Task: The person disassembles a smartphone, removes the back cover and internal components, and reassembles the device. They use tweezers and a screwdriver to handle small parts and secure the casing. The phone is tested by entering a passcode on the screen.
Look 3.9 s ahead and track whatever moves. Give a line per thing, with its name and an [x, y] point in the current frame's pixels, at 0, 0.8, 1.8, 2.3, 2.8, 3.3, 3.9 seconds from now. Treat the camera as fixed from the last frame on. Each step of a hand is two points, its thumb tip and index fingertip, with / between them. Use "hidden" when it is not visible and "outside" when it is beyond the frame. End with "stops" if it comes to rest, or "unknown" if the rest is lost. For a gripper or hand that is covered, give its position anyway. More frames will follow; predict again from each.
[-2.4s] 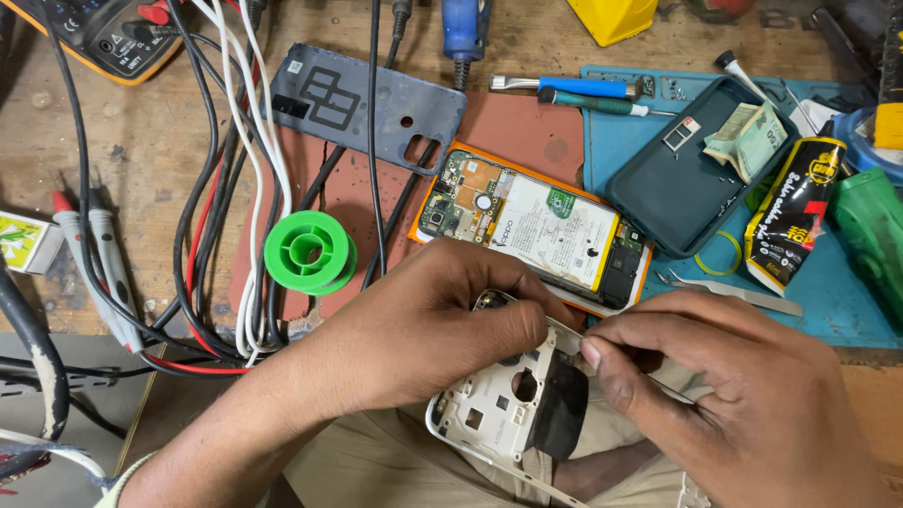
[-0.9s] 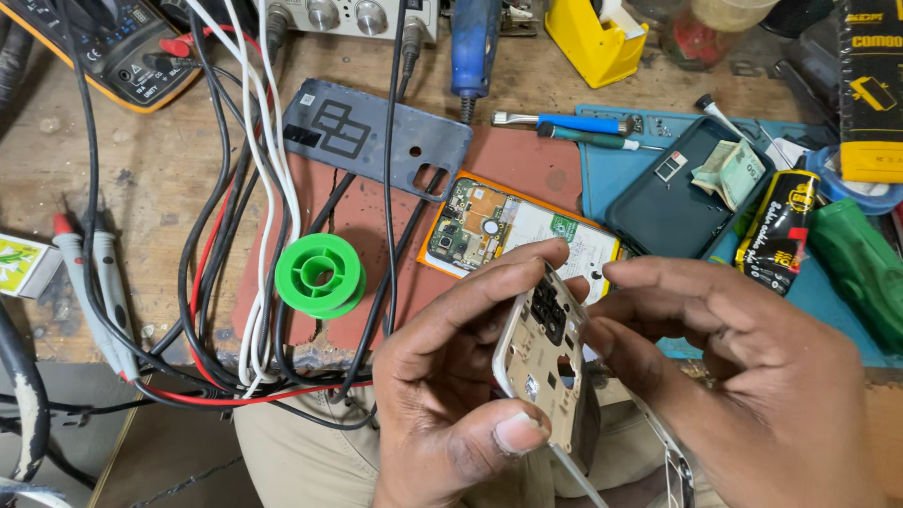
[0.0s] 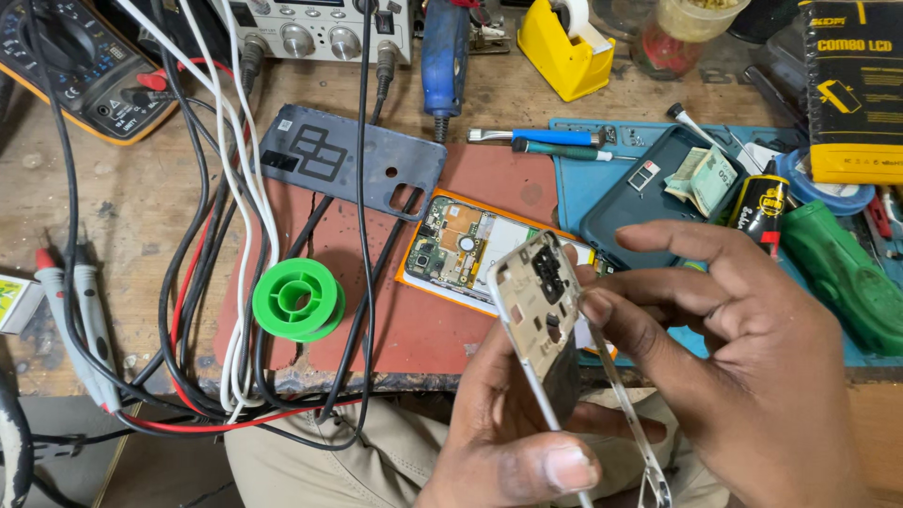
white phone midframe: [581, 388] [299, 371] [324, 368] [338, 367] [360, 345] [508, 277] [542, 209]
opened smartphone body with battery: [487, 254] [487, 254] [476, 256] [498, 283] [565, 259] [749, 268] [770, 314]
left hand: [571, 459]/[573, 285] [190, 407]/[312, 247] [253, 404]/[333, 254] [283, 390]/[357, 263] [294, 347]/[383, 269] [461, 217]/[512, 206] [522, 140]/[502, 134]
right hand: [610, 305]/[633, 241] [640, 293]/[649, 232] [500, 308]/[508, 190] [512, 248]/[514, 262] [600, 216]/[573, 234] [775, 219]/[722, 238] [787, 249]/[728, 284]

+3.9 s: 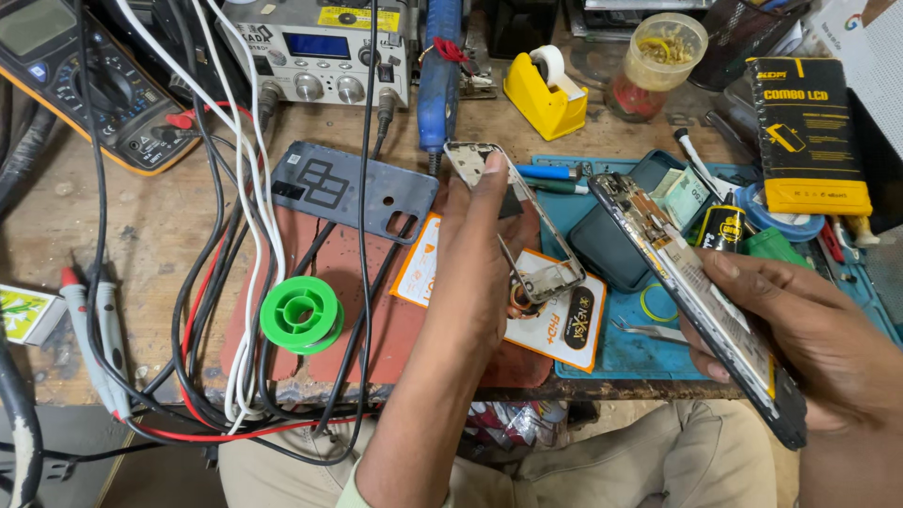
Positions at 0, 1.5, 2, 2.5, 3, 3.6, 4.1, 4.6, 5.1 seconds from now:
opened smartphone body with battery: [697, 305] [520, 351] [445, 260] [398, 263] [398, 257] [418, 244] [408, 235] [392, 256] [434, 287]
left hand: [493, 163]/[481, 161] [469, 352]/[428, 239] [462, 341]/[425, 290] [402, 319]/[379, 294] [406, 310]/[385, 289] [404, 310]/[433, 280] [412, 298]/[396, 273] [387, 321]/[379, 266] [418, 397]/[356, 281]
right hand: [726, 258]/[680, 290] [572, 328]/[549, 342] [522, 308]/[515, 277] [509, 345]/[527, 282] [539, 321]/[533, 288] [526, 284]/[557, 227] [484, 324]/[529, 254] [434, 387]/[412, 337] [507, 340]/[516, 303]

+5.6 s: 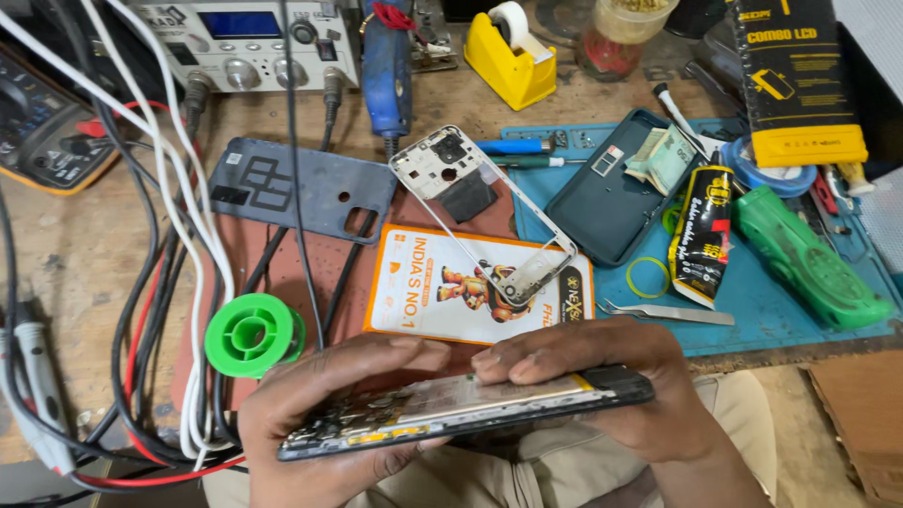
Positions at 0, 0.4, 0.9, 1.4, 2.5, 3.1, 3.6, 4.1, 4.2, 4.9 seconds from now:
white phone midframe: [483, 216] [483, 216] [483, 216] [481, 198] [484, 113] stops
opened smartphone body with battery: [466, 409] [448, 366] [267, 350] [274, 360] [492, 295] [495, 298] [466, 266] [454, 271] stops
left hand: [424, 443]/[408, 350] [425, 385]/[422, 347] [268, 387]/[265, 349] [271, 389]/[257, 352] [469, 334]/[481, 276] [461, 326]/[465, 282] [440, 297]/[443, 262] [438, 292]/[436, 263] stops
right hand: [551, 408]/[527, 375] [551, 359]/[524, 283] [469, 282]/[562, 153] [476, 257]/[569, 118] [566, 291]/[563, 249] [570, 311]/[567, 274] [495, 261]/[467, 173] [479, 258]/[445, 168] stops

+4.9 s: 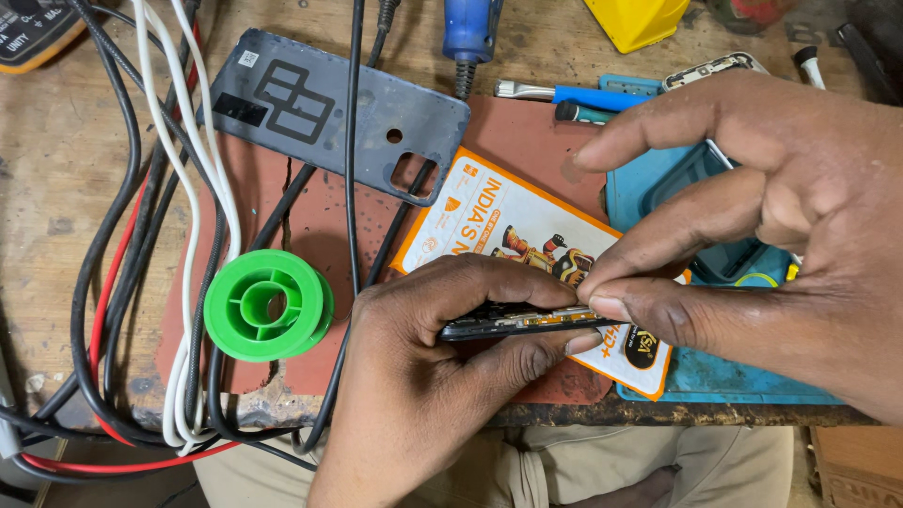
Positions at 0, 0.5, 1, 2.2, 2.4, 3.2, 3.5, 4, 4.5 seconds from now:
opened smartphone body with battery: [578, 319] [579, 326] [578, 333] [563, 334] [564, 337] [557, 340] stops
left hand: [553, 341]/[552, 298] [566, 348]/[557, 308] [559, 357]/[553, 307] [559, 357]/[556, 311] [558, 357]/[556, 310] [553, 363]/[556, 315] [548, 365]/[553, 317] stops
right hand: [620, 305]/[601, 161] [619, 309]/[605, 166] [629, 294]/[547, 161] [622, 304]/[552, 190] [630, 302]/[556, 182] [614, 308]/[539, 185] [631, 306]/[545, 185] [635, 310]/[552, 192] [637, 305]/[558, 192]

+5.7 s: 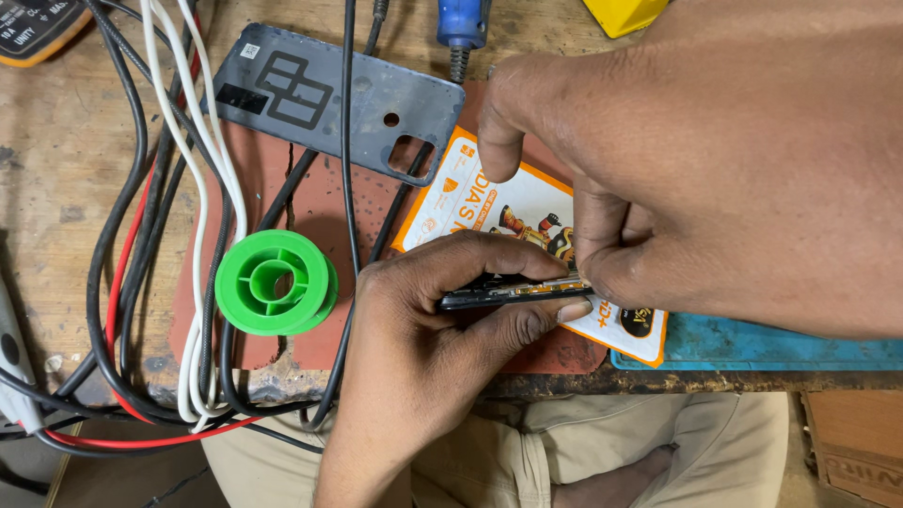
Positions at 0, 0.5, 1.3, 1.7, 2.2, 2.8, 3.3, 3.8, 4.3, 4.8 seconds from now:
white phone midframe: hidden hidden [813, 153] [813, 153] [813, 153] [821, 146] [826, 120] [734, 182] [593, 277] [661, 320]
opened smartphone body with battery: [550, 291] [551, 290] [611, 327] [658, 284] [537, 267] [557, 275] [575, 278] [574, 263] [585, 301] [642, 335]
left hand: [539, 312]/[546, 269] [543, 310]/[545, 272] [575, 349]/[561, 265] [740, 467]/[472, 235] [528, 341]/[464, 195] [535, 329]/[492, 184] [551, 325]/[516, 187] [563, 312]/[511, 197] [563, 344]/[538, 188] [630, 389]/[568, 216]
right hand: [615, 248]/[543, 151] [614, 247]/[541, 155] [708, 361]/[706, 297] [798, 388]/[870, 304] outside outside outside [883, 364]/outside outside/[866, 410] [609, 202]/[580, 70]

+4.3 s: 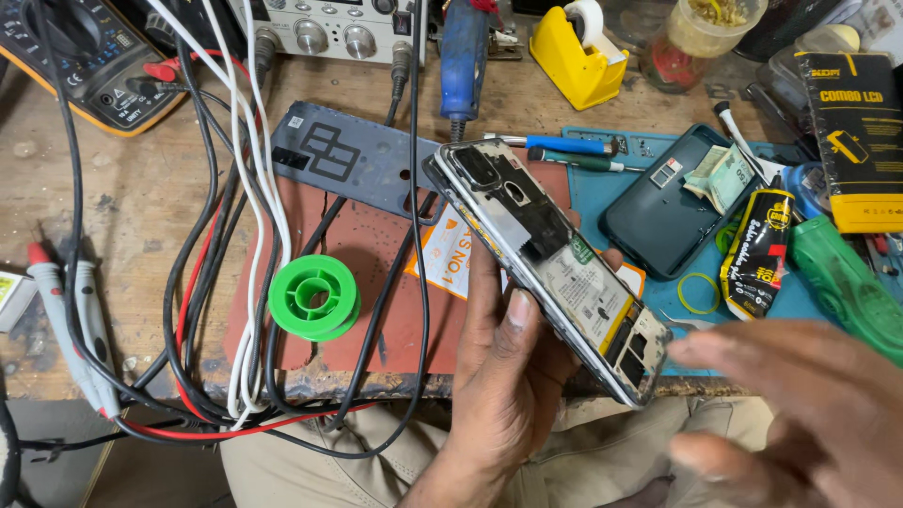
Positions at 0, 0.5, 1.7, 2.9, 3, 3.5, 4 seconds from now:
white phone midframe: [553, 268] [597, 292] [590, 307] [569, 224] [563, 245] [586, 284] [586, 291]
opened smartphone body with battery: [543, 278] [582, 300] [583, 316] [562, 229] [557, 247] [588, 273] [589, 277]
left hand: [524, 297]/[512, 207] [571, 328]/[536, 229] [563, 323]/[564, 239] [483, 233]/[490, 234] [486, 223]/[488, 221] [534, 272]/[529, 251] [567, 287]/[547, 258]
right hand: [651, 420]/[710, 328] [549, 207]/[532, 130] [550, 174]/[534, 175] [696, 125]/[666, 143] [704, 172]/[672, 182] [681, 288]/[673, 265] [679, 299]/[678, 274]

